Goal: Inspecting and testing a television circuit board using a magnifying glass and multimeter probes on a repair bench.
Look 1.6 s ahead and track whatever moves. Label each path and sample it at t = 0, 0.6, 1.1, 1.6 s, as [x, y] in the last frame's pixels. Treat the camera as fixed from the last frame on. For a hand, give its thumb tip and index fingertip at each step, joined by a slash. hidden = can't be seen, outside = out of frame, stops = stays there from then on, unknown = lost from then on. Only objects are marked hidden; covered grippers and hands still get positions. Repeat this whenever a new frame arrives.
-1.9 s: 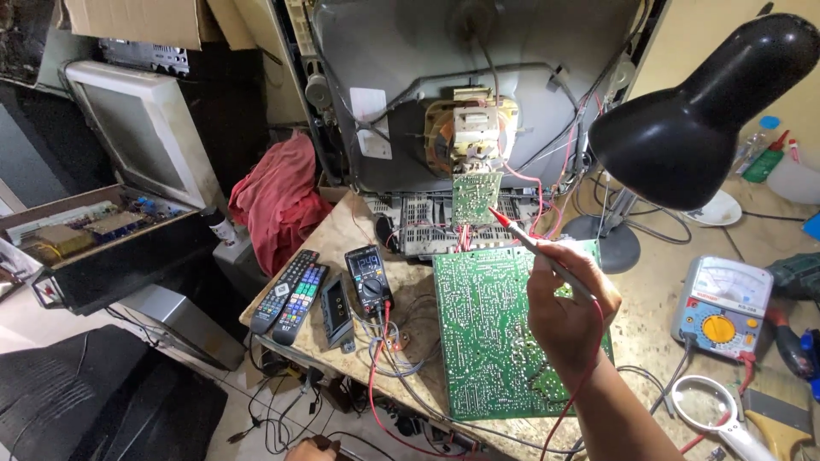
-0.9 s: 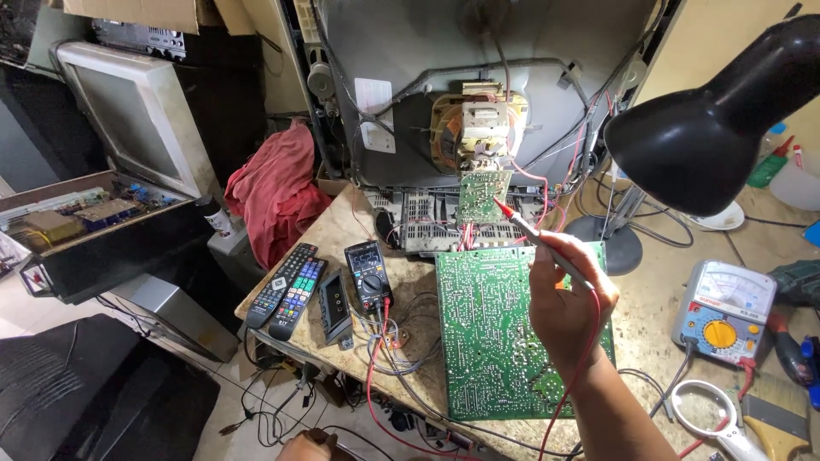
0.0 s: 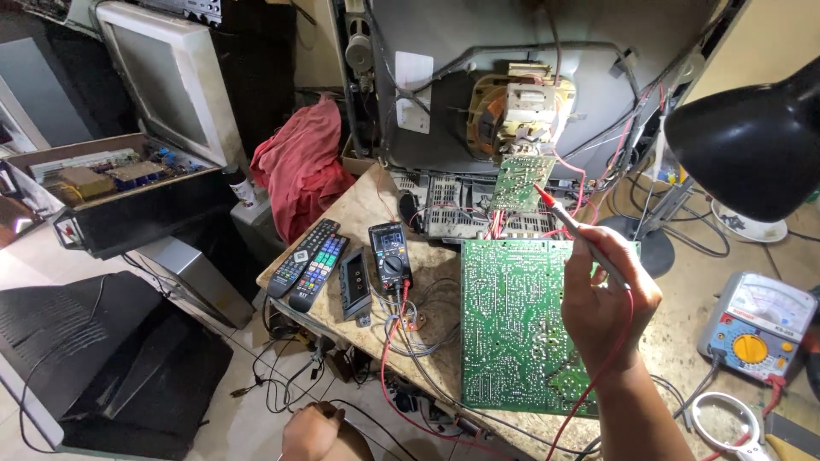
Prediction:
red-tipped grey multimeter probe: [579, 234] [578, 235] [558, 241] [561, 239]
right hand: [585, 239]/[583, 235] [579, 241]/[578, 237] [559, 253]/[560, 240] [563, 251]/[562, 239]

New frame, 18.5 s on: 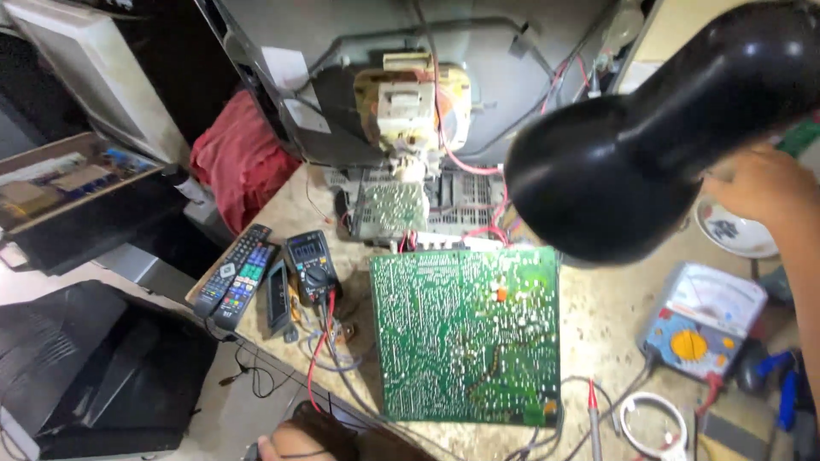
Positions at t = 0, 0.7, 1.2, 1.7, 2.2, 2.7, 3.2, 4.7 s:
right hand: [707, 179]/[717, 155] outside outside outside outside outside outside outside

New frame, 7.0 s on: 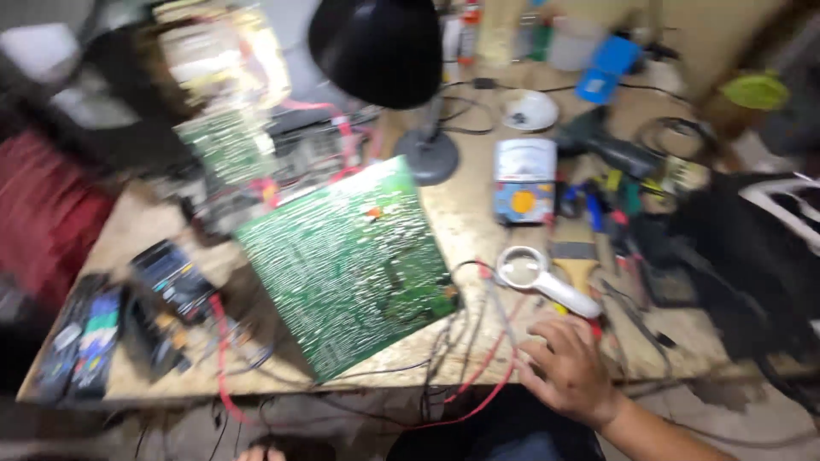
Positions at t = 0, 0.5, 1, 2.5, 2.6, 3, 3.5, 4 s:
wooden paintbrush with red handle tip: [577, 270] [573, 273] [612, 245] [256, 223] [241, 178] [243, 180] [392, 156] [360, 350]
black multimeter probe: hidden hidden [297, 453] outside outside outside outside outside
right hand: [516, 364]/[520, 349] [567, 296]/[582, 274] [637, 265]/[638, 259] [295, 244]/[240, 253] [292, 226]/[249, 233] [288, 222]/[249, 228] [385, 193]/[376, 183] [381, 345]/[371, 356]

